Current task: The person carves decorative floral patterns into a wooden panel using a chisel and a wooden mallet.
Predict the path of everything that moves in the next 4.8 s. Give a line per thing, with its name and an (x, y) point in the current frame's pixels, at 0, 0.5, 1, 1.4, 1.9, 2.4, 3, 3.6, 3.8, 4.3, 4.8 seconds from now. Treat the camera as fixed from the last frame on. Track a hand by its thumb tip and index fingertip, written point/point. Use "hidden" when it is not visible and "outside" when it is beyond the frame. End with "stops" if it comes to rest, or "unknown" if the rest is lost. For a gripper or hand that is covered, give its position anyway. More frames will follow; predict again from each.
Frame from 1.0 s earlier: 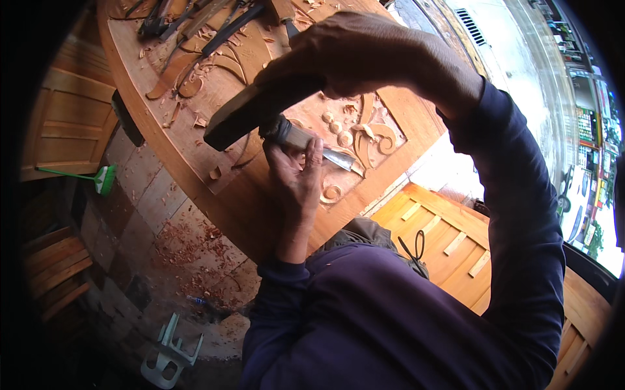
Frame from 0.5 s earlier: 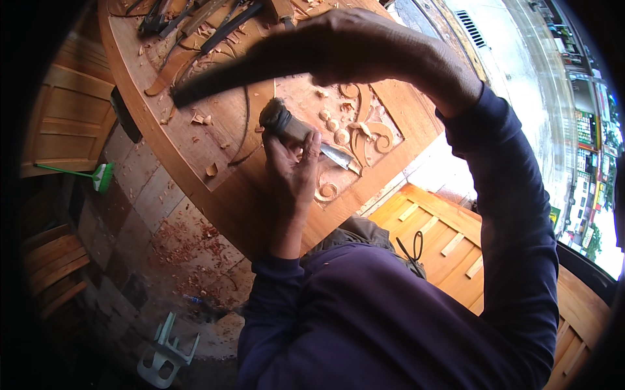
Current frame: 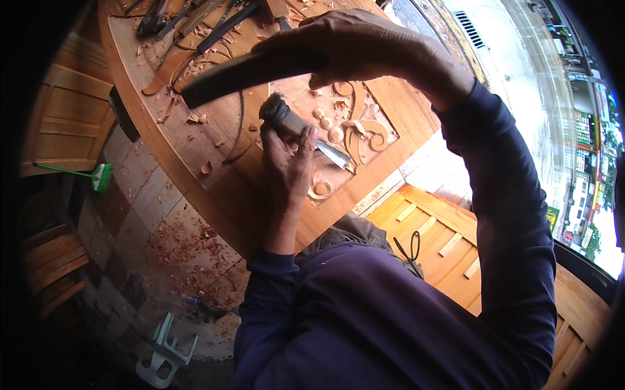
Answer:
wooden-handled chisel: (304, 132) (300, 131) (310, 129) (311, 127) (313, 132) (317, 139) (291, 172) (369, 225) (398, 197) (388, 168) (388, 169)
dark wooden block mallet: (266, 66) (264, 49) (287, 67) (263, 46) (288, 86) (296, 90) (300, 94) (449, 177) (451, 191) (452, 193) (448, 178)
left hand: (313, 131)/(287, 114) (301, 126)/(280, 110) (320, 130)/(296, 110) (320, 129)/(296, 109) (326, 134)/(309, 117) (330, 142)/(302, 119) (282, 161)/(268, 142) (394, 228)/(397, 192) (430, 215)/(434, 186) (423, 184)/(418, 154) (421, 184)/(414, 160)
right hand: (321, 84)/(267, 58) (330, 69)/(276, 17) (344, 59)/(278, 43) (340, 66)/(273, 45) (349, 79)/(281, 55) (345, 87)/(296, 61) (359, 106)/(314, 72) (421, 202)/(431, 183) (428, 214)/(435, 200) (429, 213)/(441, 201) (419, 199)/(440, 180)

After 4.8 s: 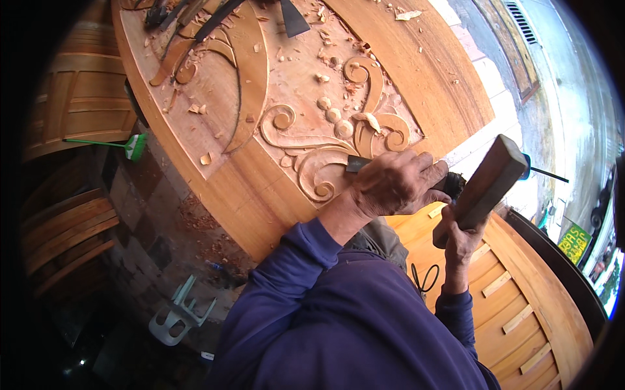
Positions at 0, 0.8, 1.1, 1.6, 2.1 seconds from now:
dark wooden block mallet: (480, 191) (470, 183) (467, 179) (486, 180) (497, 184)
left hand: (444, 199)/(440, 168) (443, 200)/(439, 166) (443, 194)/(434, 165) (443, 193)/(436, 158) (448, 190)/(443, 155)
right hand: (444, 211)/(472, 192) (438, 209)/(466, 191) (436, 208)/(462, 187) (449, 199)/(472, 182) (464, 196)/(483, 186)

